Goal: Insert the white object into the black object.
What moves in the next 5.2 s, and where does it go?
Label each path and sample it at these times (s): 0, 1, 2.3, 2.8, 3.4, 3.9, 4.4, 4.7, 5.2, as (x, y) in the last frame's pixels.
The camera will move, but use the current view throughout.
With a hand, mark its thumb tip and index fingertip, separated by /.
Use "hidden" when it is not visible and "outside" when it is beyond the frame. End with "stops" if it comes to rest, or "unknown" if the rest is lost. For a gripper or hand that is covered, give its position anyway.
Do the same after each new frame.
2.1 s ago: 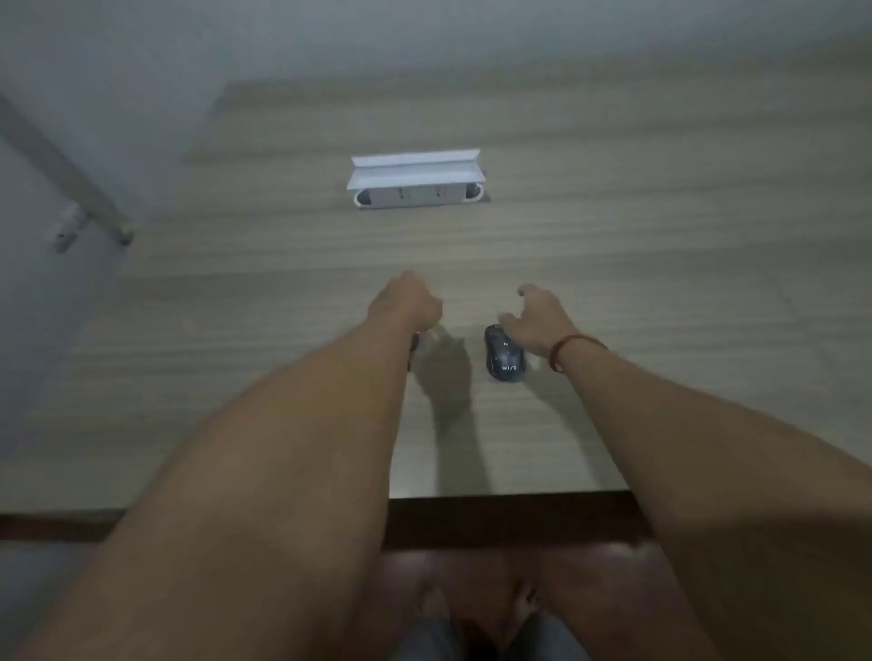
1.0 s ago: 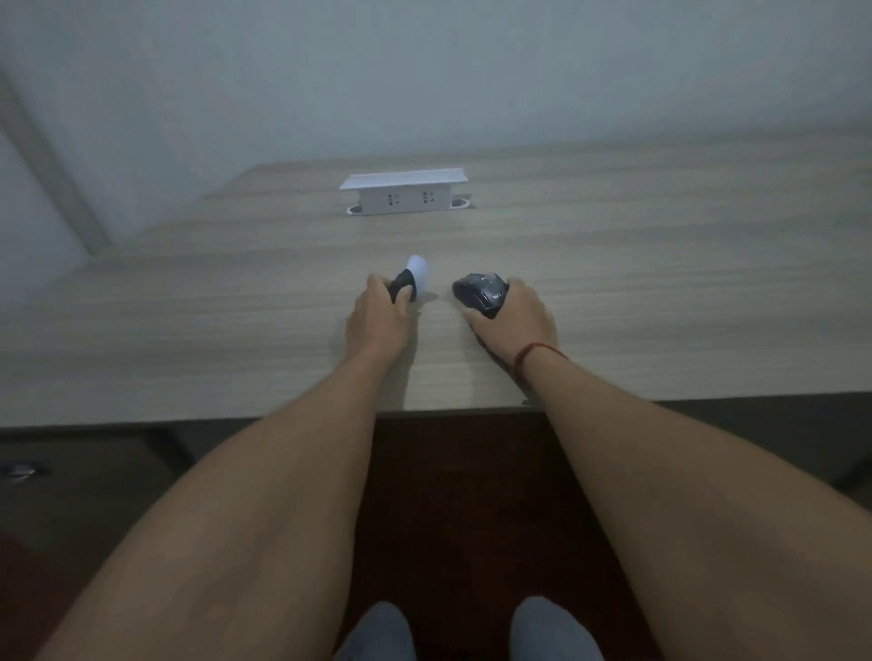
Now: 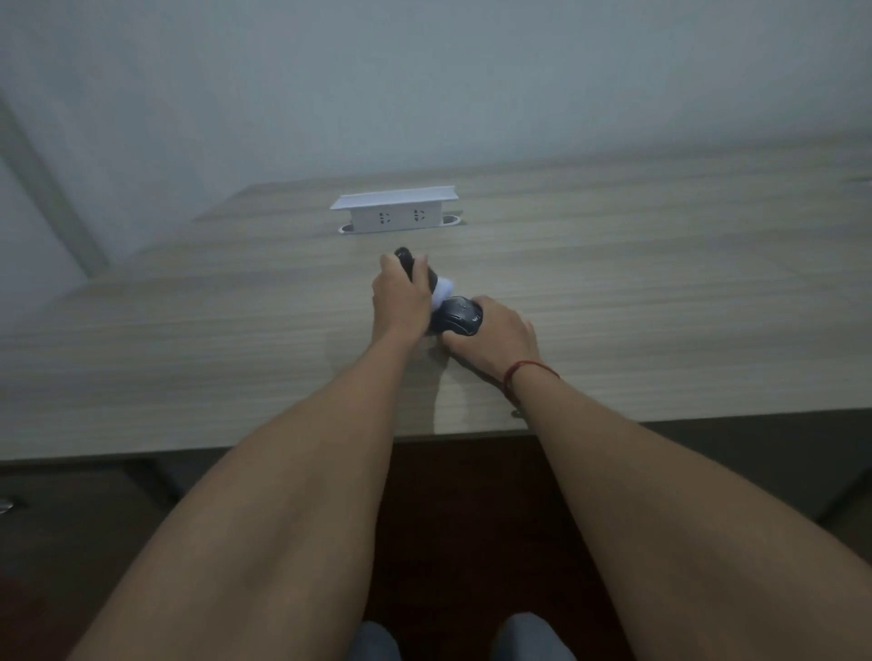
black-handled brush with white bristles: (426, 279) (439, 289) (427, 308) (422, 282) (402, 301) (399, 301) (395, 316) (395, 315) (402, 304)
black computer mouse: (458, 316) (465, 316) (470, 313) (459, 322) (458, 322) (447, 323) (446, 327) stops
left hand: (420, 255)/(404, 271) (431, 264)/(415, 276) (423, 281)/(411, 298) (413, 254)/(400, 270) (392, 271)/(376, 287) (391, 273)/(378, 292) (385, 280)/(376, 295) (385, 283)/(373, 298) (394, 275)/(384, 292)
right hand: (439, 337)/(460, 319) (438, 338)/(459, 320) (447, 330)/(476, 315) (454, 346)/(461, 309) (478, 339)/(470, 297) (436, 303)/(479, 292) (437, 310)/(470, 297) (444, 314)/(474, 300) (424, 306)/(460, 319)

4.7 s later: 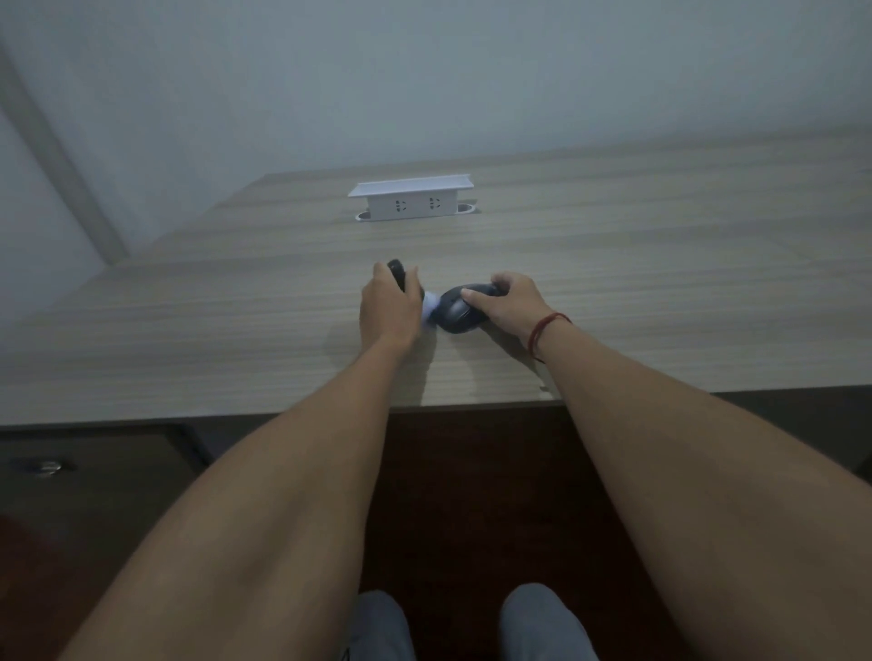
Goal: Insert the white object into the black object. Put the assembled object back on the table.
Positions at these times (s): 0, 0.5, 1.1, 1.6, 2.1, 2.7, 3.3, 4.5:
black-handled brush with white bristles: (418, 293) (426, 282) (437, 286) (419, 282) (416, 304) (422, 300) (419, 301) (427, 284)
left hand: (408, 264)/(396, 279) (418, 255)/(407, 272) (436, 257)/(420, 271) (414, 256)/(402, 269) (408, 272)/(395, 287) (417, 270)/(401, 283) (407, 268)/(395, 282) (420, 259)/(403, 272)
right hand: (464, 294)/(492, 282) (446, 285)/(479, 300) (460, 311)/(472, 300) (448, 294)/(470, 295) (453, 292)/(472, 293) (451, 293)/(470, 290) (441, 319)/(490, 283) (439, 322)/(468, 296)

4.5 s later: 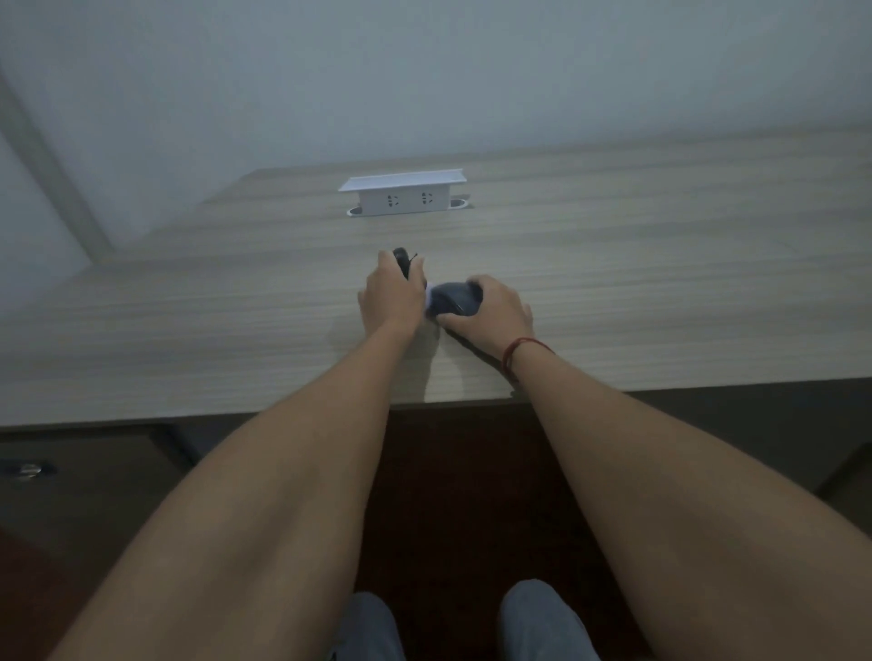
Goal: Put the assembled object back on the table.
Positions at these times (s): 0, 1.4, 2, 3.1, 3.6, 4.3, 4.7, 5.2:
black-handled brush with white bristles: (420, 279) (449, 267) (410, 279) (449, 308) (415, 272) (428, 282) (417, 290) (429, 303)
left hand: (412, 254)/(395, 267) (440, 237)/(425, 250) (398, 251)/(383, 266) (450, 275)/(437, 290) (401, 246)/(392, 263) (421, 255)/(401, 267) (415, 259)/(392, 267) (426, 271)/(406, 286)
right hand: (433, 318)/(461, 291) (434, 314)/(459, 291) (468, 282)/(472, 278) (483, 277)/(482, 288) (440, 302)/(467, 287) (449, 327)/(465, 286) (447, 329)/(468, 285) (451, 323)/(471, 293)

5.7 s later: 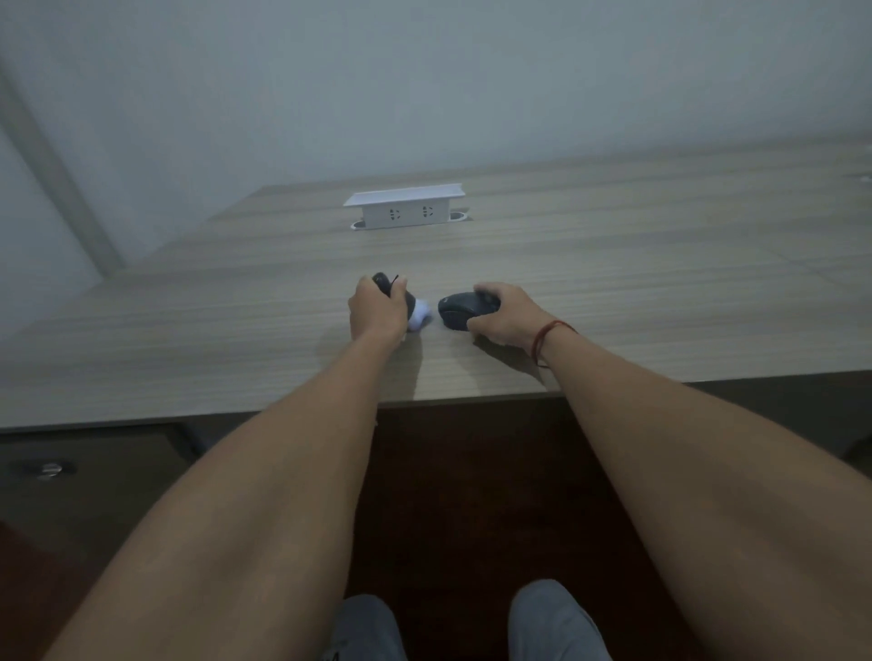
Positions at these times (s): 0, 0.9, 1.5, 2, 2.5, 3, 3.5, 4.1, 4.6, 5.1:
black-handled brush with white bristles: (406, 301) (414, 301) (404, 295) (423, 304) (427, 313) (427, 278) (436, 277) (440, 272) (436, 276) (458, 269)
left hand: (400, 276)/(380, 289) (405, 273)/(391, 287) (391, 266)/(380, 281) (414, 276)/(401, 294) (427, 286)/(414, 301) (421, 249)/(409, 268) (438, 249)/(427, 266) (458, 252)/(437, 262) (438, 253)/(432, 266) (475, 250)/(447, 252)
right hand: (468, 326)/(477, 288) (496, 315)/(465, 294) (439, 298)/(468, 300) (473, 286)/(467, 296) (472, 289)/(466, 305) (450, 291)/(466, 301) (434, 307)/(455, 312) (435, 309)/(456, 313) (436, 307)/(459, 315) (435, 304)/(457, 308)

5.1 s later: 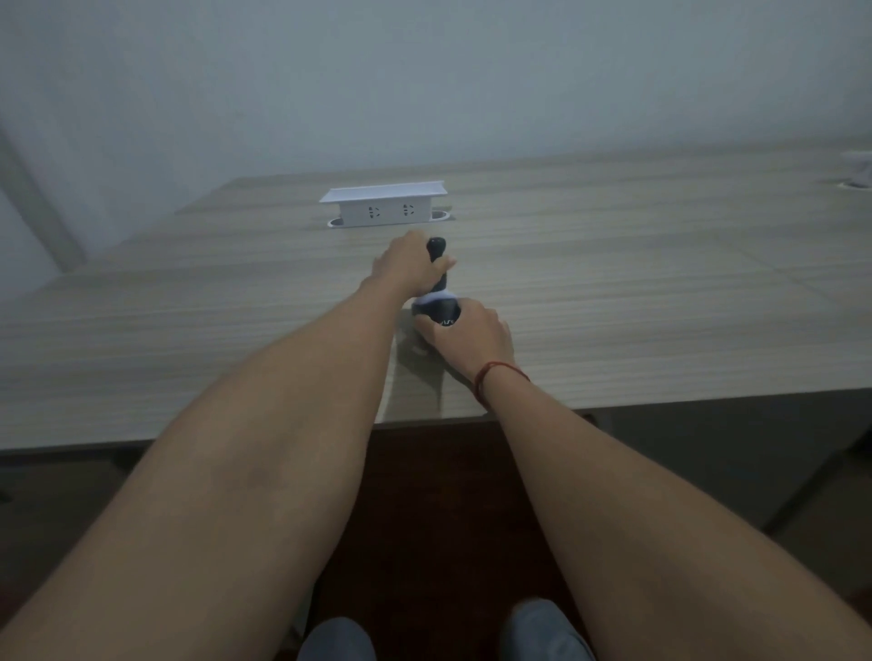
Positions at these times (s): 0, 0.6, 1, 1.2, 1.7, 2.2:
black-handled brush with white bristles: (437, 275) (403, 298) (397, 317) (378, 308) (394, 324) (389, 304)
left hand: (455, 255)/(427, 256) (400, 276)/(390, 288) (397, 300)/(383, 314) (374, 292)/(361, 305) (385, 317)/(355, 326) (402, 306)/(378, 314)
right hand: (413, 314)/(437, 316) (416, 313)/(443, 322) (440, 299)/(454, 318) (440, 298)/(454, 316) (427, 308)/(450, 308) (439, 301)/(448, 292)

